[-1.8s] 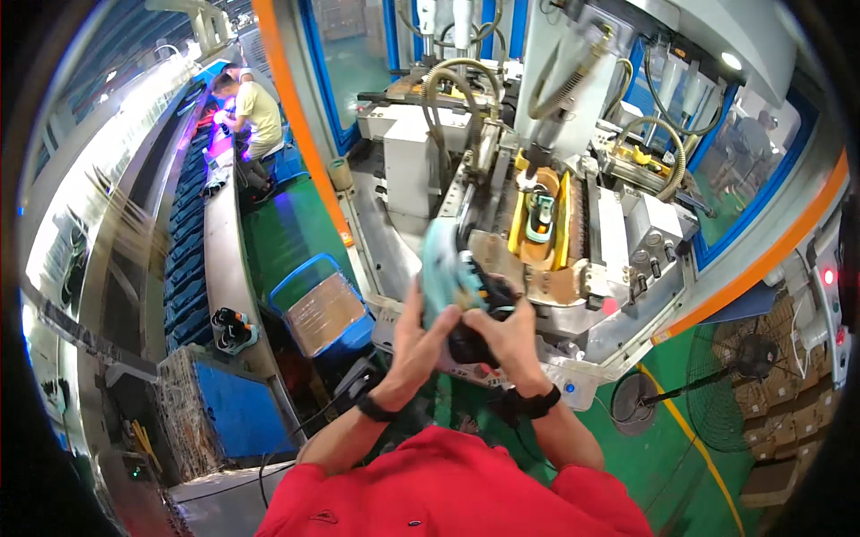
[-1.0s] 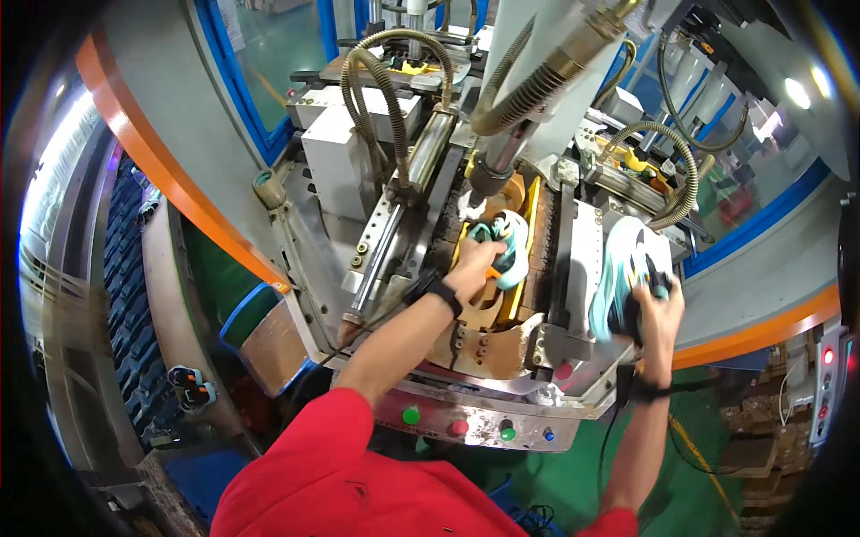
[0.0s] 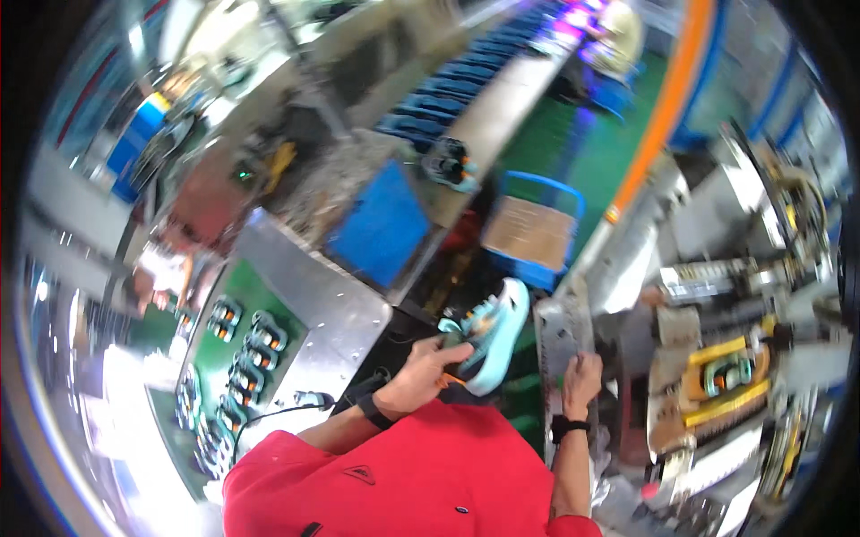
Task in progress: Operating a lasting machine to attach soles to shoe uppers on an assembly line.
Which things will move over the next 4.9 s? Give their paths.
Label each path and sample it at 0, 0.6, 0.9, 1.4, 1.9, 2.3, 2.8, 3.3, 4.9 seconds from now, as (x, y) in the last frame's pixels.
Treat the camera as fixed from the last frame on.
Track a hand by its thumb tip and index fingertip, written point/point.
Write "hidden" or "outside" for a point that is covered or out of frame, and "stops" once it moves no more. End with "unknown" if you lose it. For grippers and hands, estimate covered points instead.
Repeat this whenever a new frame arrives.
black and mint sneaker: (486, 336) (327, 337) (271, 310) (232, 294) (234, 302) stops
black and mint sneaker: hidden hidden hidden hidden hidden hidden hidden (730, 418) (506, 319)
black and mint sneaker: hidden (176, 140) (176, 140) (173, 141) (186, 125) (177, 113) (463, 238) (683, 487) (726, 389)
left hand: (471, 359)/(475, 346) (328, 341)/(333, 343) (274, 312)/(276, 312) (245, 299)/(237, 302) (302, 303)/(310, 302) (246, 248)/(278, 236) (414, 230)/(474, 237) (703, 414)/(703, 390) (481, 349)/(484, 339)
right hand: (579, 360)/(582, 354) (525, 212)/(526, 202) (245, 93)/(234, 88) (175, 135)/(160, 139) (193, 123)/(194, 111) (181, 67)/(184, 62) (507, 230)/(555, 189) (657, 509)/(682, 507) (590, 364)/(595, 357)

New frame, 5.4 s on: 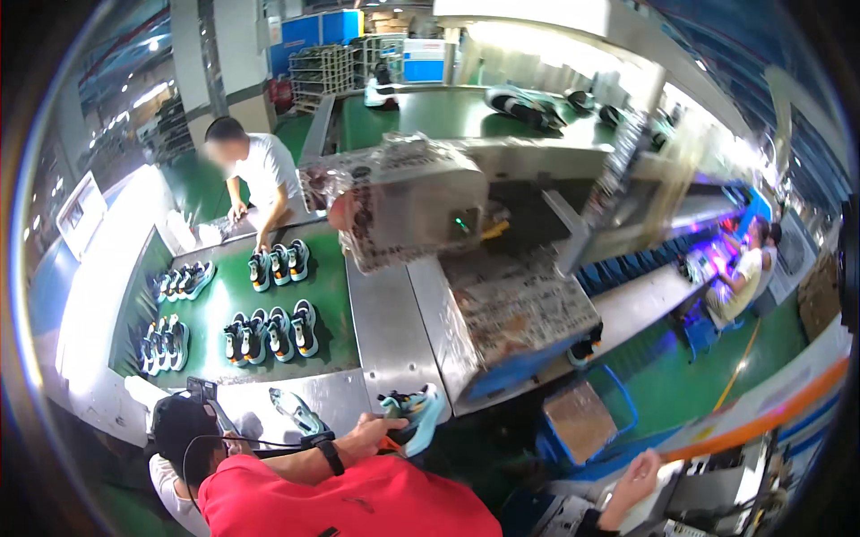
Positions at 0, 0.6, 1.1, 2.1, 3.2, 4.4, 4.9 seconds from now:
black and mint sneaker: (414, 416) (330, 265) (317, 254) stops
black and mint sneaker: (524, 107) (524, 107) (517, 98) (635, 532) hidden outside hidden
black and mint sneaker: hidden hidden hidden hidden outside (531, 510) (392, 397)
left hand: (403, 422)/(401, 425) (330, 271)/(325, 274) (373, 345)/(376, 347) (613, 532)/(631, 522) outside (511, 517)/(508, 507) (387, 402)/(384, 402)
right hand: (637, 461)/(645, 457) (554, 114)/(533, 85) (525, 116)/(513, 94) outside unknown

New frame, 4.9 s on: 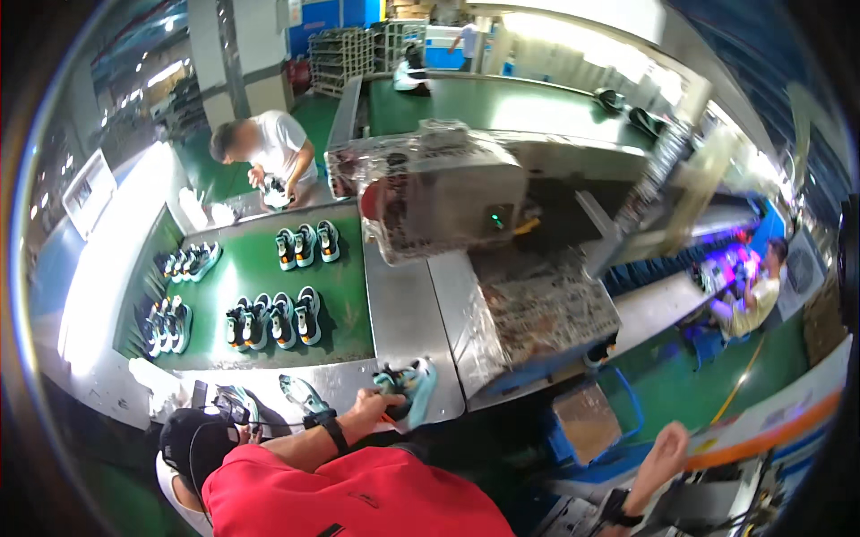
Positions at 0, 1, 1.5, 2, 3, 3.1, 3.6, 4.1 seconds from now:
black and mint sneaker: (406, 392) (339, 224) hidden hidden hidden hidden hidden hidden
black and mint sneaker: (411, 77) (414, 75) (432, 81) (634, 460) hidden hidden outside outside
black and mint sneaker: hidden hidden hidden hidden outside outside outside (604, 498)
left hand: (400, 397)/(397, 396) (352, 255)/(334, 248) (422, 320)/(438, 325) (611, 418)/(618, 464) outside outside outside (586, 508)/(589, 502)
right hand: (666, 431)/(670, 428) (422, 71)/(434, 68) (486, 103)/(470, 62) (637, 481)/(669, 455) unknown

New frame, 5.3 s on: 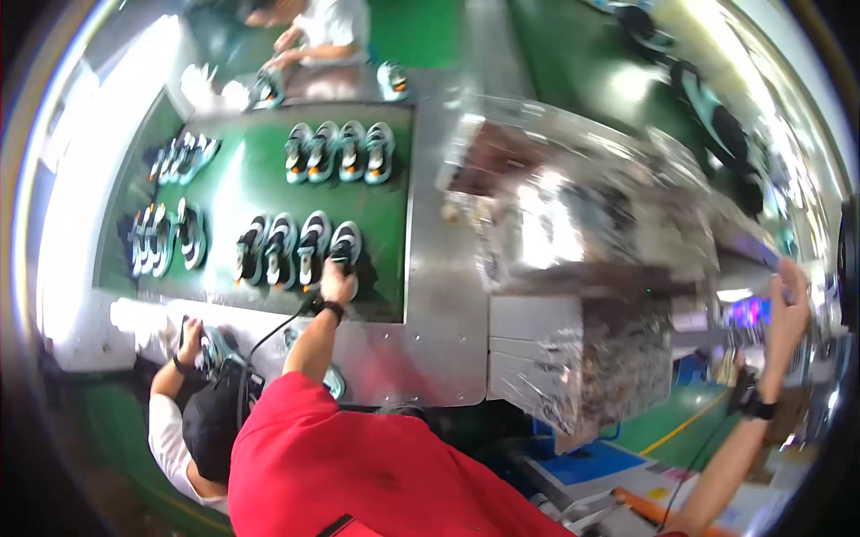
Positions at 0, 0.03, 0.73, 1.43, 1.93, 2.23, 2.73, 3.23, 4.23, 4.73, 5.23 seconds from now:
black and mint sneaker: (712, 121) (712, 121) (703, 98) outside outside outside outside outside hidden hidden hidden
black and mint sneaker: hidden hidden hidden hidden outside outside outside outside (427, 393) (366, 247) (366, 242)
black and mint sneaker: hidden hidden hidden hidden hidden hidden hidden hidden (751, 177) (751, 177) (735, 136)
left hand: (353, 271)/(334, 256) (355, 272)/(336, 257) (360, 272)/(341, 254) (610, 535)/outside outside outside outside outside (417, 374)/(408, 367) (375, 274)/(354, 261) (372, 281)/(350, 263)
right hand: (779, 282)/(786, 266) (780, 256)/(787, 239) (724, 136)/(745, 94) outside outside outside outside outside (596, 517)/(602, 515) (783, 253)/(796, 218) (743, 171)/(748, 141)

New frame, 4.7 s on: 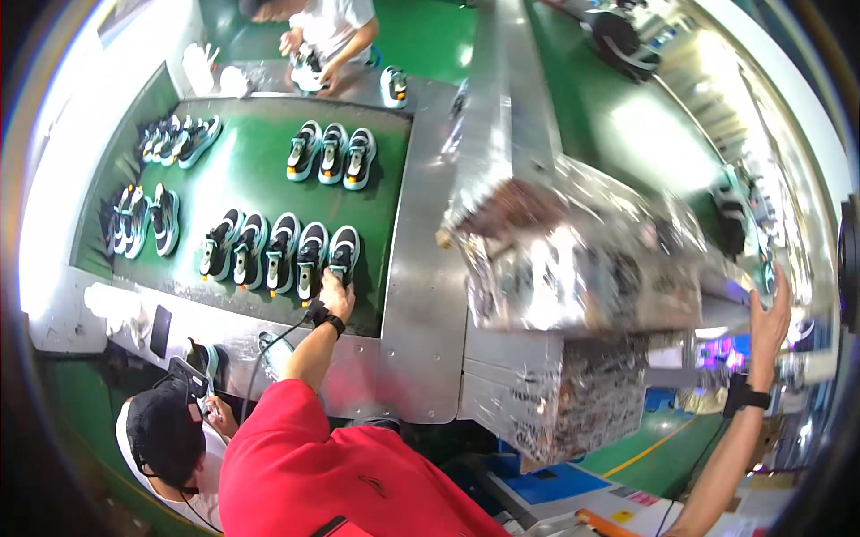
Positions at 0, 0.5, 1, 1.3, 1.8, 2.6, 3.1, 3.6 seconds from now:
black and mint sneaker: (343, 258) (340, 257) (333, 275) stops
black and mint sneaker: (739, 222) (727, 181) (798, 318) (644, 529) outside outside outside outside
left hand: (348, 285)/(328, 269) (345, 291)/(323, 271) (465, 379)/(470, 372) (612, 476)/(606, 494) outside outside outside outside
right hand: (761, 297)/(778, 265) (729, 215)/(740, 187) (835, 322)/(836, 325) (704, 513)/(694, 510) outside outside outside outside

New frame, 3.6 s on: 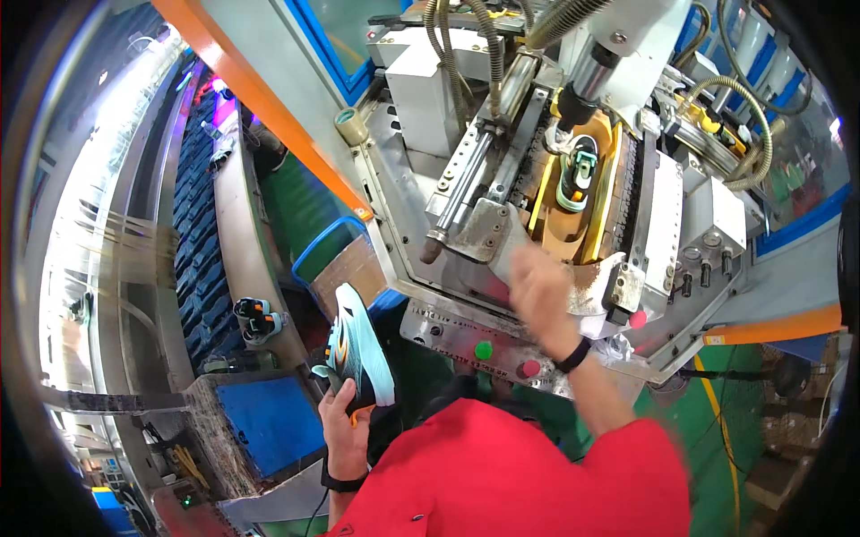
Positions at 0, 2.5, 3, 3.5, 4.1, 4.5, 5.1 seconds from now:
black and mint sneaker: (355, 352) (354, 489) (294, 531) outside stops
left hand: (350, 383)/(350, 371) (360, 494)/(364, 490) (297, 534)/(299, 535) outside/(248, 533) unknown
right hand: (518, 263)/(521, 253) (577, 86)/(585, 71) (327, 220)/(332, 200) (205, 358)/(215, 350) (201, 384)/(210, 375) (205, 393)/(214, 381) (198, 388)/(209, 371)

